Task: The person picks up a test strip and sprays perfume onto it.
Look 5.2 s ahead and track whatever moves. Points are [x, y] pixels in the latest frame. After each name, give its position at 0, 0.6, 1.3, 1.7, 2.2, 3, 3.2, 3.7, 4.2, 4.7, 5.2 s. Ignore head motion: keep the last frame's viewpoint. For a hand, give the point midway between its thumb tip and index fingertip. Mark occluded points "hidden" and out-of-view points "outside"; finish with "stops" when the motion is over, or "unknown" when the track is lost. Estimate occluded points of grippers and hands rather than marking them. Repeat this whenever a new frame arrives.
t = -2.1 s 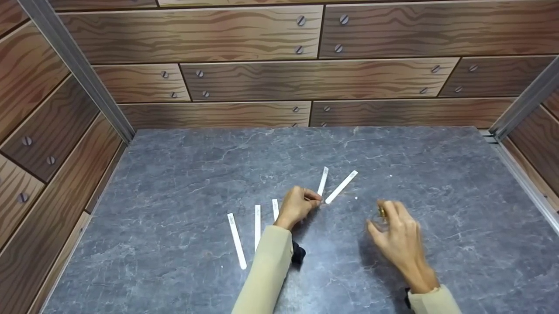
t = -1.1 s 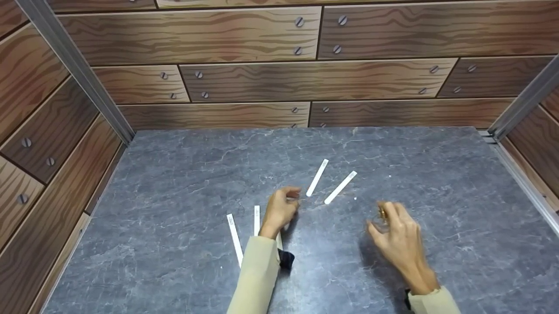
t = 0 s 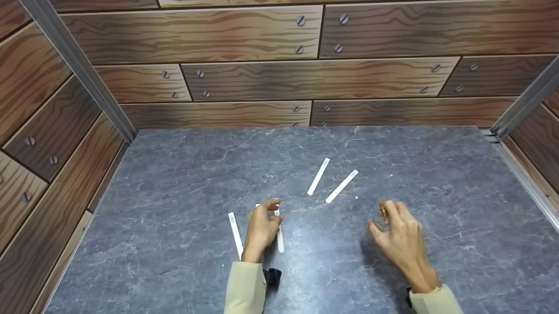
white paper test strip: [279, 232] [279, 232] [279, 232] [279, 232] [285, 222] [299, 226] [299, 226] [305, 231] [307, 231] [306, 222] [311, 225]
left hand: [288, 212] [283, 220] [285, 231] [288, 235] [288, 237] [290, 238] [290, 239] [294, 240] [297, 245] [307, 241] [316, 243]

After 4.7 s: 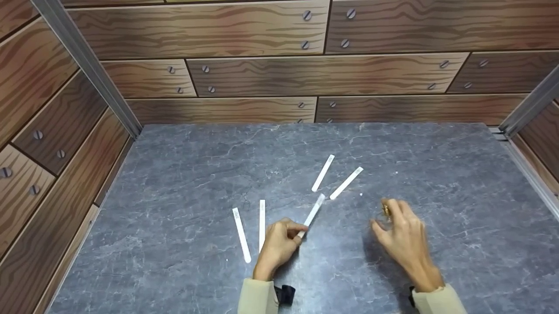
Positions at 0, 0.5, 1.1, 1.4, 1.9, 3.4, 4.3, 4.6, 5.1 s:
white paper test strip: [311, 216] [316, 219] [319, 221] [325, 222] [329, 224] [336, 226] [332, 224] [331, 224] [317, 216]
small perfume bottle with gold sprayer: [386, 212] [383, 212] [374, 211] [371, 210] [370, 210] [371, 209] [370, 208] [373, 208] [381, 209]
left hand: [310, 237] [320, 240] [325, 241] [330, 243] [335, 244] [342, 247] [338, 244] [336, 244] [326, 234]
right hand: [382, 215] [379, 215] [371, 218] [370, 214] [368, 213] [371, 211] [369, 210] [372, 210] [382, 212]

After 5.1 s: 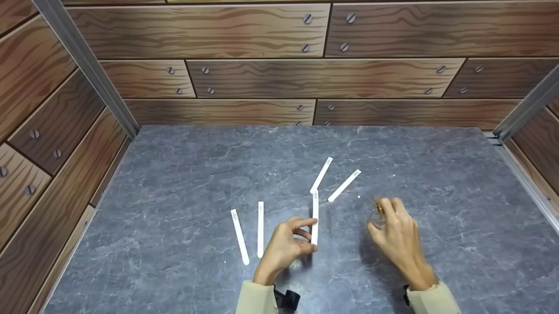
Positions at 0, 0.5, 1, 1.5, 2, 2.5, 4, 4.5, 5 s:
white paper test strip: [315, 218] [313, 210] [310, 201] [308, 193] [303, 187] [304, 178] stops
left hand: [324, 236] [322, 229] [319, 224] [315, 217] [313, 209] [311, 200] [289, 213] [279, 219] [271, 223]

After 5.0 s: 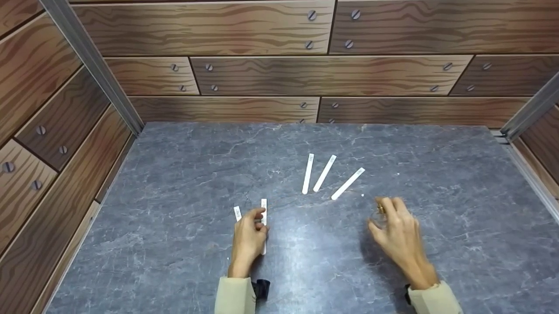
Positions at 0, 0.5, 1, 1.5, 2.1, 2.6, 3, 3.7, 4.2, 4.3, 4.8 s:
white paper test strip: [265, 220] [265, 220] [265, 220] [262, 222] [263, 221] [261, 221] [258, 217] [276, 226] [271, 227] [271, 227] [265, 213]
left hand: [274, 221] [270, 224] [270, 230] [270, 232] [269, 232] [268, 233] [273, 234] [269, 235] [271, 236] [271, 236] [276, 235]

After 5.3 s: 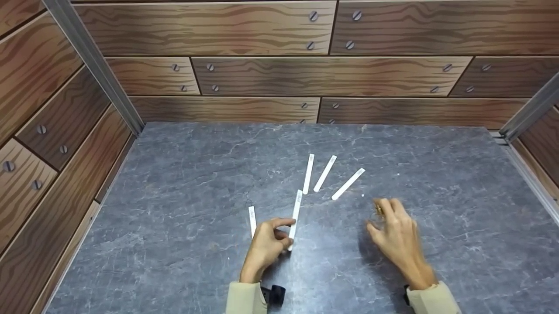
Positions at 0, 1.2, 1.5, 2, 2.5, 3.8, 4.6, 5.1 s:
white paper test strip: [295, 219] [315, 223] [319, 226] [324, 228] stops
small perfume bottle with gold sprayer: [379, 213] [368, 211] [365, 210] [363, 209] [362, 209] [358, 208] [359, 210] [367, 208]
left hand: [301, 234] [323, 239] [326, 242] [329, 243] stops
right hand: [376, 215] [365, 215] [364, 215] [362, 214] [361, 214] [358, 213] [361, 213] [369, 212]

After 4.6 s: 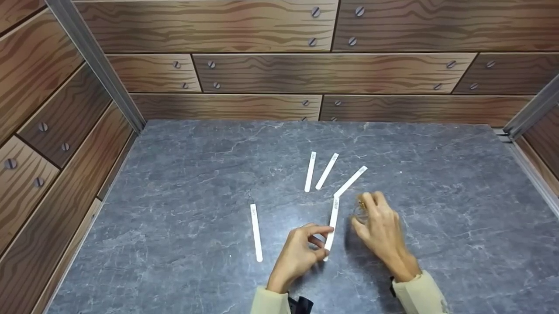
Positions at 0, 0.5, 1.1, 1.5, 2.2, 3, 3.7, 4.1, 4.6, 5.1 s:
white paper test strip: [332, 227] [330, 225] [324, 215] [326, 207] [334, 192] [337, 186] [338, 174] stops
small perfume bottle with gold sprayer: [362, 208] [370, 206] [372, 207] stops
left hand: [336, 243] [335, 239] [332, 231] [333, 226] [333, 214] [333, 203] [336, 191] [327, 192] [314, 198] [303, 203]
right hand: [363, 211] [371, 210] [372, 211] stops

